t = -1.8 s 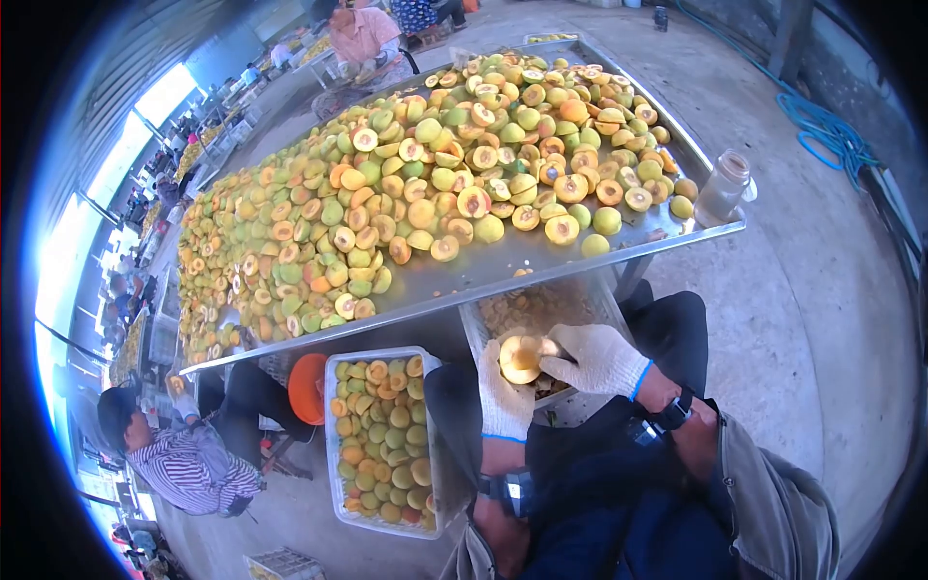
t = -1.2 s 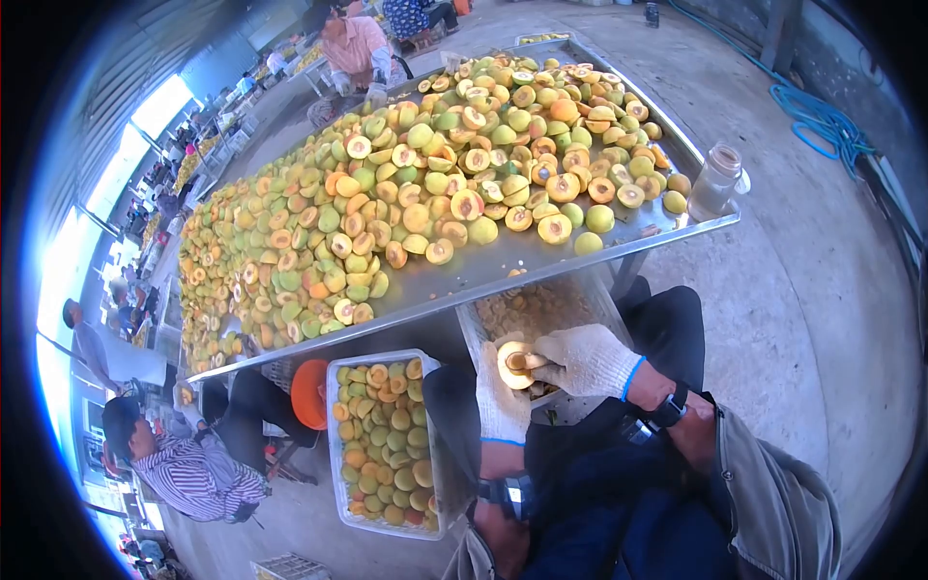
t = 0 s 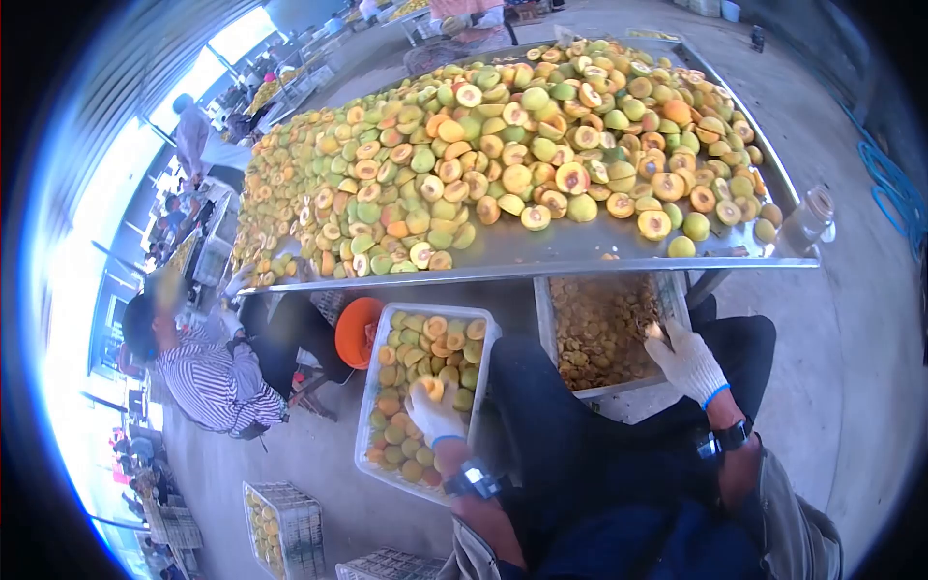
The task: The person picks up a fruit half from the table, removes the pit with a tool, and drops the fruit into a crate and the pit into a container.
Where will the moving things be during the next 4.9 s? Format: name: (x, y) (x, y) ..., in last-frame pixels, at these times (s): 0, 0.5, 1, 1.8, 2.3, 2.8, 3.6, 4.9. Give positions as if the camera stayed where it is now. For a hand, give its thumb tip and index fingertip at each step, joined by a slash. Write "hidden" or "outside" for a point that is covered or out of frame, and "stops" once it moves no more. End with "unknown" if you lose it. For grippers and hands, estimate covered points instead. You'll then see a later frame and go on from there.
metal pitting tool: (655, 333) (638, 354) (631, 356) (631, 359) (628, 359) (639, 351) (670, 328) (630, 357)
large yellow peach half: (573, 178) (573, 178) (573, 178) (573, 178) (573, 178) (573, 178) (589, 303) (612, 343)
left hand: (442, 388)/(428, 382) (425, 376)/(422, 377) (434, 369)/(430, 362) (407, 320)/(380, 315) (437, 333)/(408, 330) (552, 177)/(531, 163) (592, 296)/(593, 281) (585, 324)/(603, 314)
right hand: (652, 342)/(666, 340) (636, 363)/(649, 361) (628, 366)/(642, 363) (627, 368)/(640, 366) (625, 367)/(637, 364) (634, 358)/(638, 360) (669, 335)/(657, 342) (630, 364)/(635, 361)

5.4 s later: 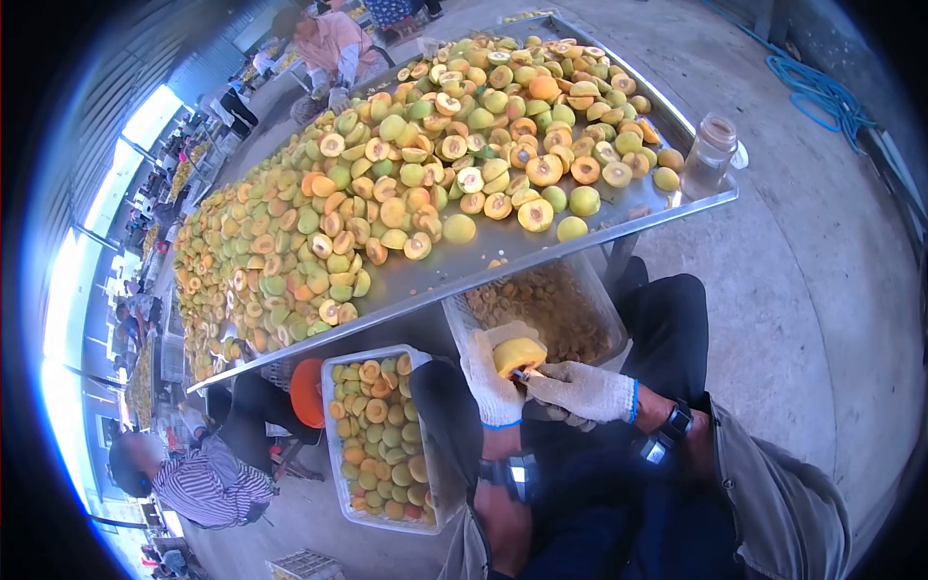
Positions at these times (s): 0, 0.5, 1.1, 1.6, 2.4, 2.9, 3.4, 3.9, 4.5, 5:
metal pitting tool: (529, 376) (524, 377) (529, 367) (536, 324) (530, 338) (504, 349) (523, 329) (543, 316) (520, 359) (546, 328)
large yellow peach half: (518, 357) (522, 358) (507, 348) (464, 357) (475, 356) (489, 362) (492, 359) (483, 362) (497, 361) (415, 383)
left hand: (480, 335)/(515, 327) (494, 326)/(530, 341) (461, 336)/(494, 334) (420, 351)/(458, 334) (438, 349)/(461, 336) (467, 347)/(491, 334) (462, 351)/(474, 345) (439, 356)/(478, 340) (454, 351)/(490, 339) (379, 388)/(397, 371)
right hand: (527, 378)/(539, 406) (527, 384)/(540, 410) (528, 374)/(545, 370) (536, 335)/(543, 357) (533, 353)/(535, 370) (499, 380)/(502, 369) (523, 346)/(530, 341) (547, 337)/(555, 333) (520, 367)/(530, 357) (543, 341)/(561, 335)

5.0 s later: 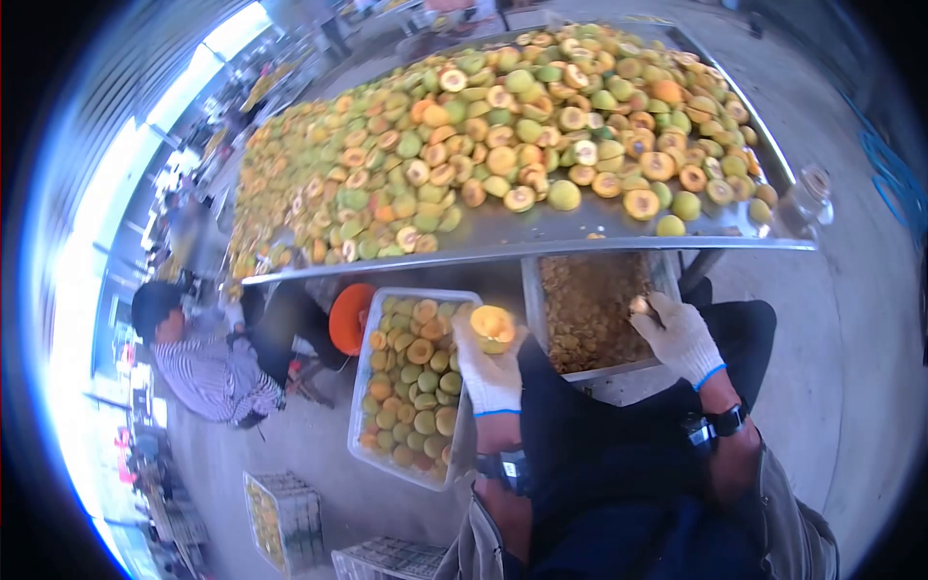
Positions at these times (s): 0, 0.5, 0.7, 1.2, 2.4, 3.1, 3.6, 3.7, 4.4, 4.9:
metal pitting tool: (641, 307) (624, 342) (613, 344) (596, 346) (635, 329) (642, 304) (605, 305) (609, 303) (618, 318) (623, 325)
large yellow peach half: (492, 328) (386, 415) hidden hidden hidden hidden hidden hidden hidden hidden
yellow peach half: (519, 199) (519, 199) (519, 199) (519, 199) (521, 197) (565, 273) (581, 328) (583, 327) (588, 330) (578, 320)
left hand: (457, 321)/(478, 311) (391, 409)/(380, 414) (394, 405)/(372, 405) (407, 413)/(390, 408) (516, 195)/(502, 205) (558, 273)/(558, 254) (557, 310)/(581, 293) (560, 309)/(585, 292) (559, 310)/(589, 306) (548, 304)/(577, 295)
right hand: (636, 319)/(651, 318) (619, 351)/(635, 348) (609, 353)/(625, 350) (593, 355)/(607, 351) (631, 338)/(635, 337) (628, 316)/(628, 310) (594, 315)/(596, 294) (597, 316)/(598, 295) (606, 326)/(613, 319) (617, 339)/(629, 332)

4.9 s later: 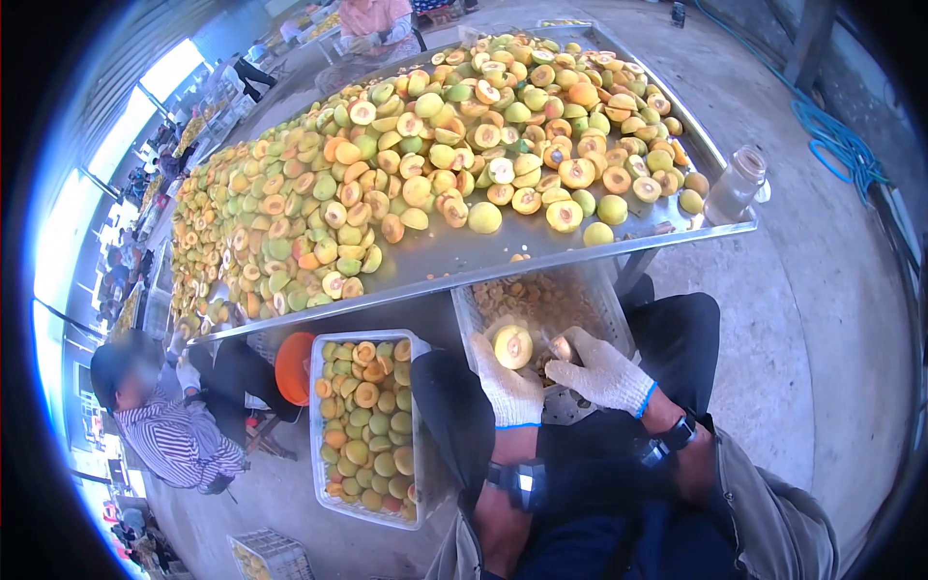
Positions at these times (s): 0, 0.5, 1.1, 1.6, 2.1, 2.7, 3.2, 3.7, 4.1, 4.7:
metal pitting tool: (557, 348) (537, 354) (539, 362) (544, 370) (553, 371) (575, 356) (577, 354) (576, 354) (567, 369) (571, 372)
yellow peach half: (512, 347) (517, 348) (525, 344) (531, 349) (541, 350) (557, 335) (565, 331) (561, 338) (556, 352) (561, 357)
left hand: (476, 338)/(506, 323) (476, 337)/(512, 323) (492, 326)/(522, 322) (507, 326)/(536, 327) (521, 322)/(548, 329) (526, 305)/(560, 310) (538, 297)/(569, 318) (536, 311)/(566, 322) (527, 315)/(563, 337) (530, 327)/(569, 337)
right hand: (552, 364)/(566, 352) (534, 366)/(548, 350) (535, 373)/(542, 360) (538, 384)/(538, 364) (543, 389)/(537, 385) (560, 374)/(560, 377) (564, 365)/(561, 375) (567, 371)/(569, 366) (561, 384)/(565, 394) (562, 387)/(563, 393)

